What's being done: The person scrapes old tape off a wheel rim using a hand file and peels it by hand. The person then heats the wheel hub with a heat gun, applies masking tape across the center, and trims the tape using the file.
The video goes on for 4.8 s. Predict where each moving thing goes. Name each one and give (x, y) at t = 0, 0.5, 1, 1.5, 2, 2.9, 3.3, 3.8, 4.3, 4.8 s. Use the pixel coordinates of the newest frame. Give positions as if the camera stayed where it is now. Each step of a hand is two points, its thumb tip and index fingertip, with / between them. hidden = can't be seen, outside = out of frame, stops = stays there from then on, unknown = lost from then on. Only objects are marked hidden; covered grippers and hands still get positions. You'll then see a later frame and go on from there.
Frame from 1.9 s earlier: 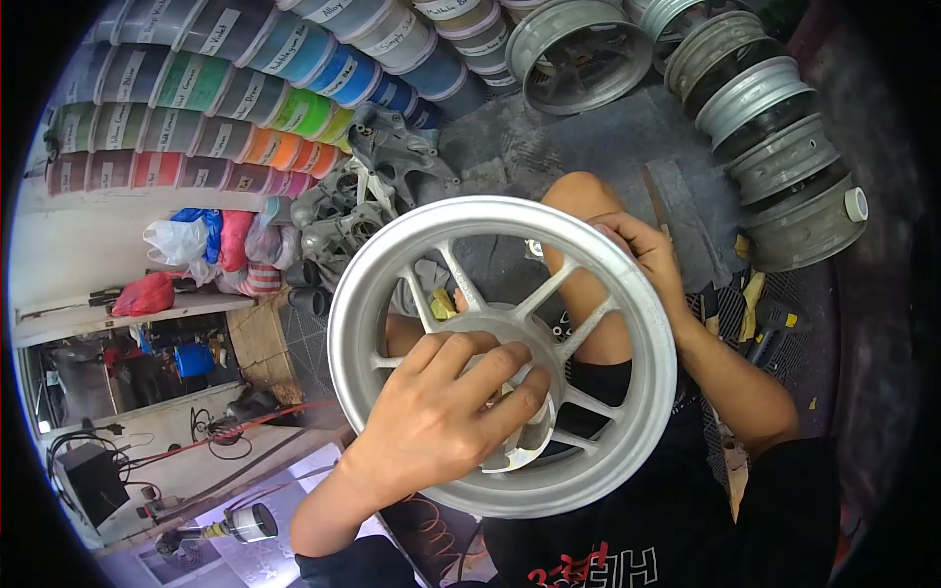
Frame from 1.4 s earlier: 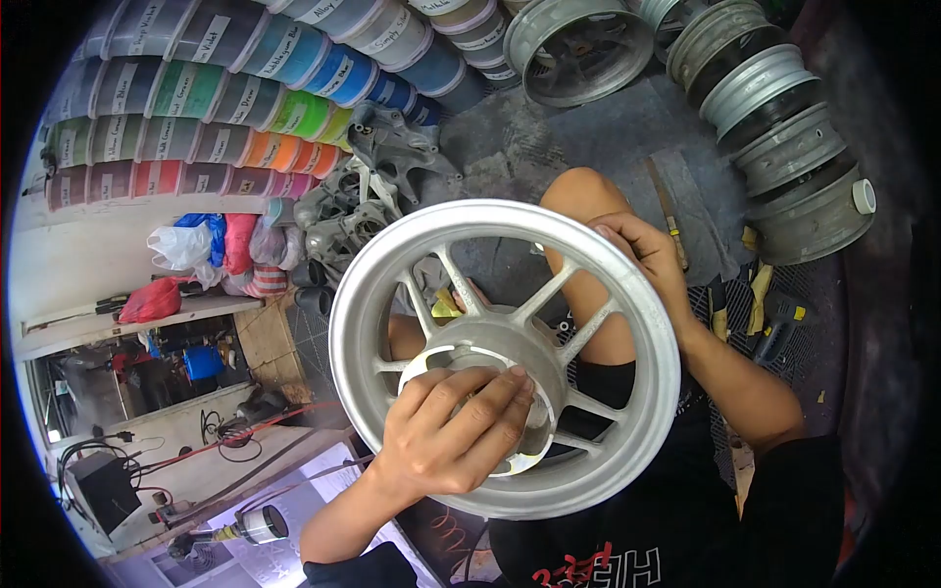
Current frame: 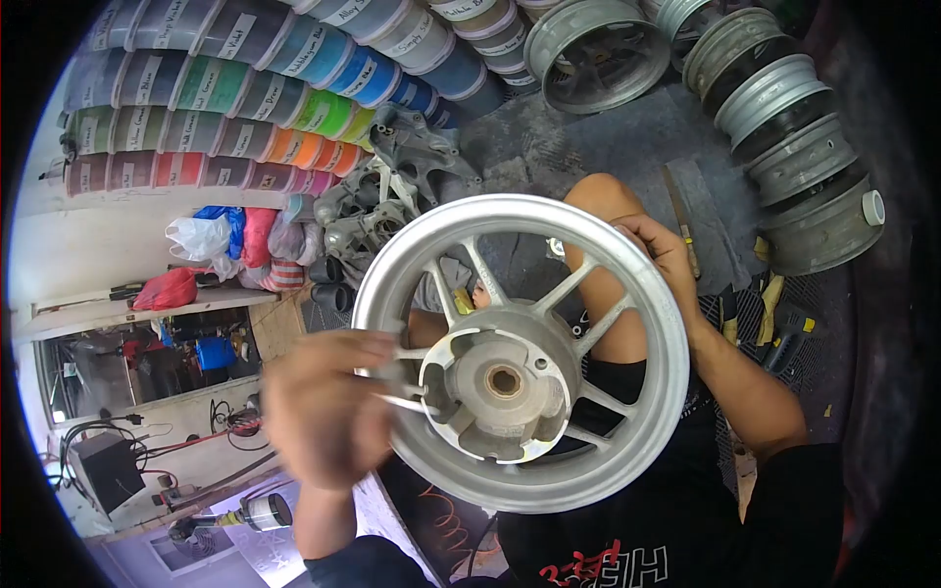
silver spoked wheel rim: (518, 356) (523, 345) (527, 346) (514, 355) (526, 349) (510, 355) (548, 337) (521, 345) (513, 359) (513, 359)
thin metal scraping blade: (400, 394) (348, 431) hidden hidden hidden hidden (405, 414) (376, 389) hidden hidden
left hand: (396, 385)/(375, 380) (340, 441)/(309, 431) (419, 499)/(403, 473) (424, 500)/(406, 481) (458, 483)/(468, 454) (424, 447)/(423, 413) (408, 426)/(391, 411) (375, 394)/(365, 395) (356, 432)/(352, 429) (370, 445)/(363, 441)
right hand: (615, 236)/(602, 235) (710, 207)/(691, 197) (563, 456)/(542, 435) (552, 440)/(530, 402) (620, 455)/(575, 444) (628, 434)/(598, 380) (635, 429)/(612, 385) (615, 406)/(606, 340) (777, 325)/(784, 328) (768, 343)/(774, 344)

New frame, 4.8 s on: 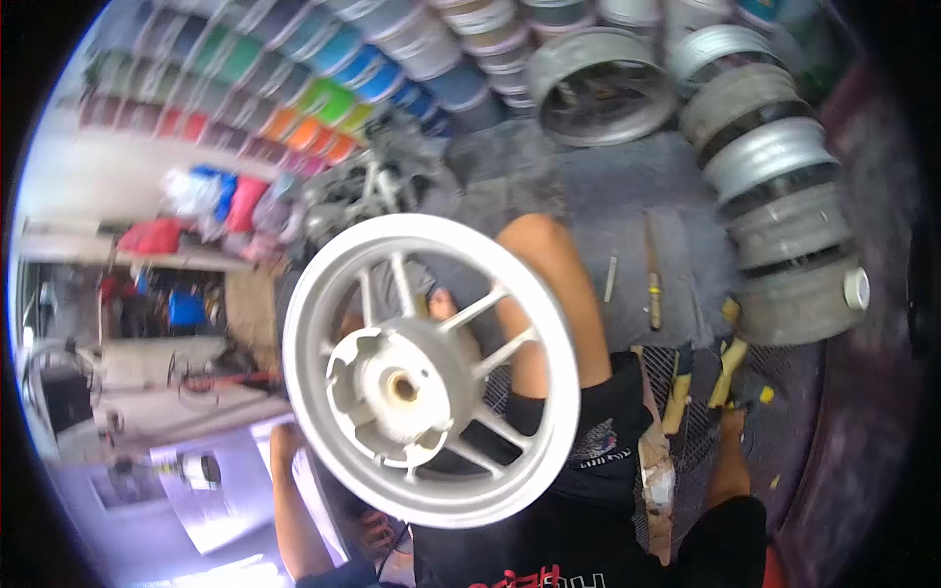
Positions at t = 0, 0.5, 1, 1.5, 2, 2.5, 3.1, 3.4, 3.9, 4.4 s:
dark gray heat gun: (747, 391) (819, 388) (823, 377) (832, 353) (816, 349) (825, 309) (832, 270) (820, 240) (816, 240) (832, 275)
thin metal scraping blade: hidden hidden (309, 363) (356, 398) (369, 402) (379, 406) (390, 406) (397, 408) (406, 410) (406, 410)
left hand: (302, 426)/(298, 421) (276, 372)/(279, 389) (310, 371)/(322, 386) (368, 405)/(373, 412) (393, 411)/(393, 412) (399, 415)/(402, 415) (408, 415)/(413, 415) (414, 418)/(419, 418) (424, 424)/(425, 424) (427, 424)/(429, 425)
right hand: (722, 406)/(728, 408) (813, 410)/(813, 401) unknown

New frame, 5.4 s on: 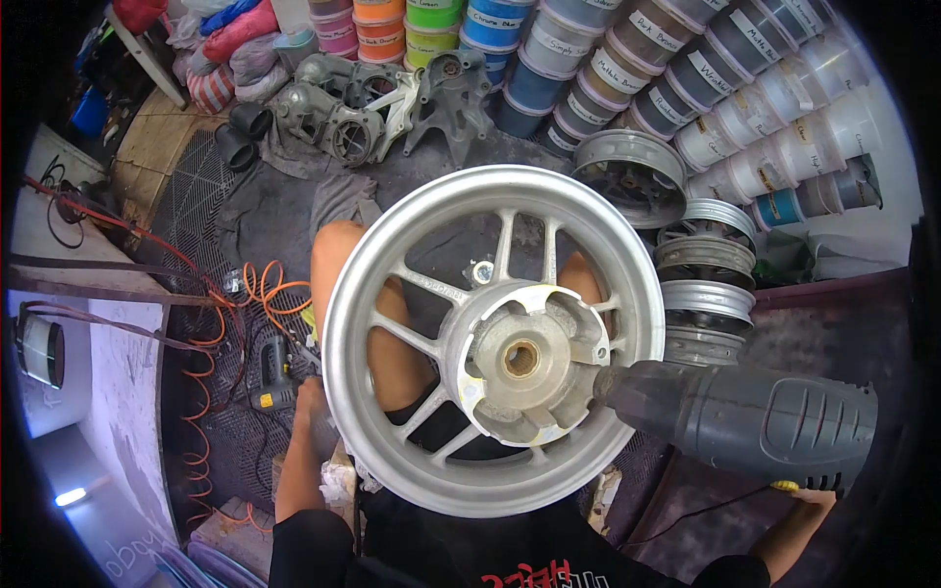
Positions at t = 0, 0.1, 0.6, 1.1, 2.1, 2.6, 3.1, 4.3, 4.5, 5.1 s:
silver spoked wheel rim: (498, 344) (498, 344) (498, 344) (498, 344) (498, 344) (498, 344) (498, 344) (498, 344) (540, 342) (535, 328)
dark gray heat gun: (747, 416) (750, 409) (762, 367) (763, 360) (767, 374) (753, 464) (638, 440) hidden hidden hidden
thin metal scraping blade: (306, 357) (306, 357) (308, 361) (310, 360) (304, 364) hidden hidden hidden hidden (303, 223)
yellow cloth: (307, 316) (307, 316) (307, 316) (307, 316) (307, 316) hidden hidden (335, 280) (318, 279) (268, 269)
left hand: (326, 385)/(323, 384) (328, 386)/(324, 385) (333, 388)/(330, 385) (336, 388)/(330, 388) (333, 384)/(331, 385) (330, 353)/(326, 361) (465, 195)/(455, 202) (332, 317)/(323, 319) (352, 281)/(348, 278) (316, 245)/(314, 243)
right hand: (828, 410)/(827, 393) (828, 411)/(827, 393) (834, 393)/(834, 373) (834, 388)/(833, 367) (826, 480)/(782, 453) (760, 520)/(758, 497) (629, 455)/(649, 450) (666, 416)/(667, 413) (716, 389)/(706, 378) (688, 350)/(696, 336)

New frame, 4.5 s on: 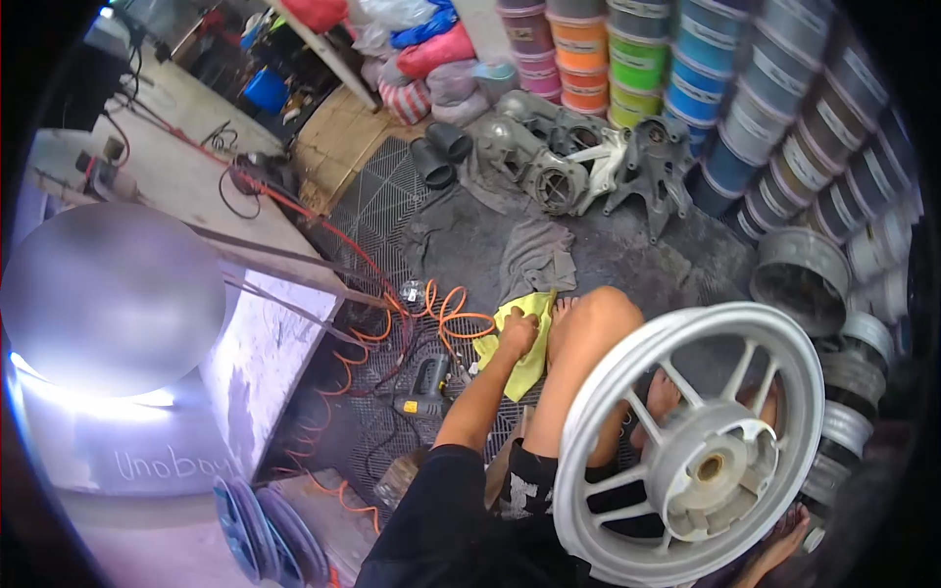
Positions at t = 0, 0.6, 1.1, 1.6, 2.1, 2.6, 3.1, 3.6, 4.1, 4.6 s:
silver spoked wheel rim: (691, 445) (695, 437) (649, 436) (601, 408) (643, 425) (660, 414) (649, 438) (660, 445) stops
white masking tape roll: (813, 538) (813, 538) (813, 538) (815, 541) (807, 517) (808, 495) (817, 328) (787, 474) (746, 495) (740, 500)
thin metal scraping blade: hidden (499, 262) (493, 240) (484, 210) hidden hidden hidden hidden hidden hidden
yellow cloth: (520, 338) (492, 318) stops
left hand: (534, 330)/(530, 324) (508, 286)/(506, 283) (529, 295)/(525, 294) (473, 228)/(471, 225) (766, 294)/(762, 287) (674, 244)/(714, 264) (504, 498)/(503, 427) (770, 528)/(837, 496) (712, 527)/(767, 514) (705, 518)/(744, 509)
right hand: (806, 522)/(804, 508) (800, 487)/(812, 472) (802, 493)/(813, 476) (805, 548)/(815, 550) (800, 534)/(804, 521) (803, 522)/(813, 491) (833, 360)/(823, 327) (752, 528)/(781, 505) (706, 543)/(740, 524) (700, 545)/(734, 527)

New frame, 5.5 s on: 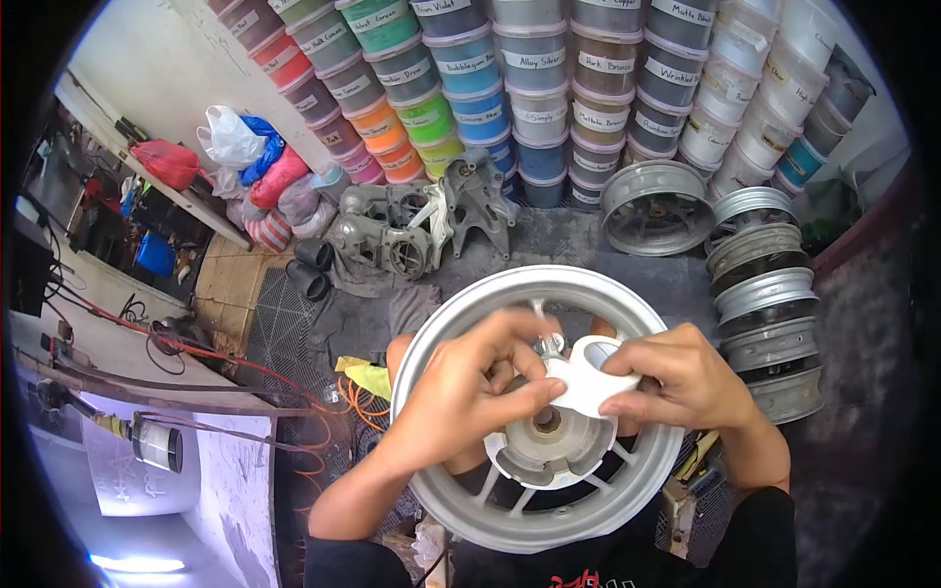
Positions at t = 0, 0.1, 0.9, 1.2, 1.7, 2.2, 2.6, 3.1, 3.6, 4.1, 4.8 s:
white masking tape roll: (600, 373) (600, 363) (610, 335) (626, 323) (633, 375) (628, 403) (617, 406) (677, 424) (611, 474) stops
strip of white masking tape: hidden (556, 373) (533, 354) (539, 341) hidden hidden hidden (480, 376) (515, 401) (570, 358) (560, 362)
left hand: (551, 385)/(539, 375) (547, 376)/(540, 367) (485, 369)/(482, 355) (476, 373)/(442, 304) (566, 410)/(578, 382) (578, 413)/(573, 400) (570, 405)/(567, 399) (482, 360)/(469, 331) (509, 411)/(523, 371) (509, 402)/(546, 359) (507, 401)/(479, 338)
right hand: (604, 420)/(613, 381) (605, 403)/(611, 366) (605, 359)/(614, 330) (611, 375)/(626, 341) (624, 412)/(624, 395) (610, 440)/(614, 418) (599, 444)/(599, 419) (645, 466)/(666, 445) (641, 461)/(647, 432) (577, 382)/(582, 360) (578, 360)/(588, 338)

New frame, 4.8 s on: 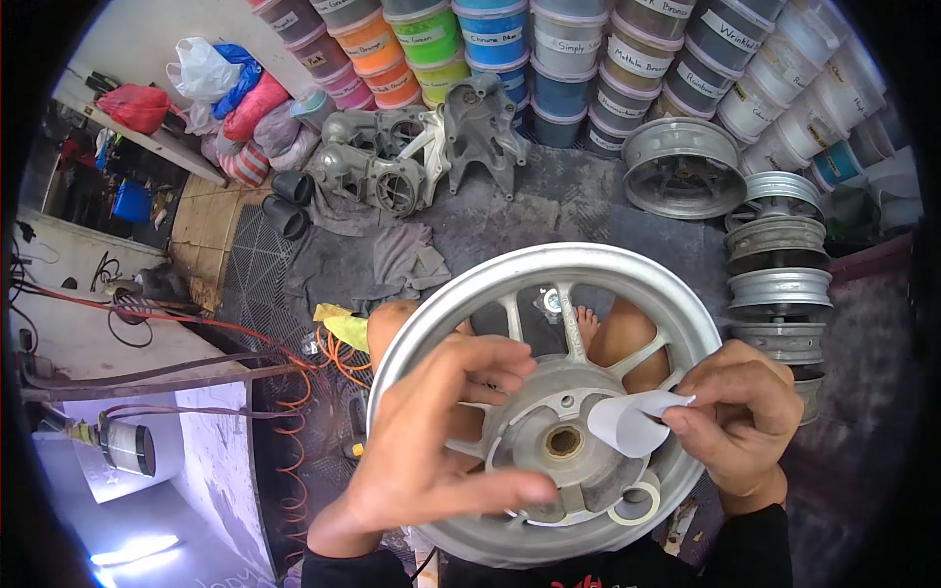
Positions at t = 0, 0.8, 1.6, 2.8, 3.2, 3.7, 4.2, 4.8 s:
strip of white masking tape: (632, 419) (571, 405) (560, 396) (557, 396) (556, 398) (557, 393) (568, 398) (587, 400)
left hand: (556, 476)/(514, 369) (499, 435)/(486, 410) (501, 428)/(469, 370) (495, 423)/(463, 374) (503, 428)/(463, 375) (540, 410)/(511, 323) (548, 416)/(542, 314) (593, 408)/(596, 309)
right hand: (656, 417)/(680, 395) (647, 397)/(661, 382) (629, 396)/(662, 343) (626, 395)/(658, 346) (615, 405)/(656, 344) (627, 400)/(676, 337) (690, 411)/(734, 358) (738, 423)/(772, 387)

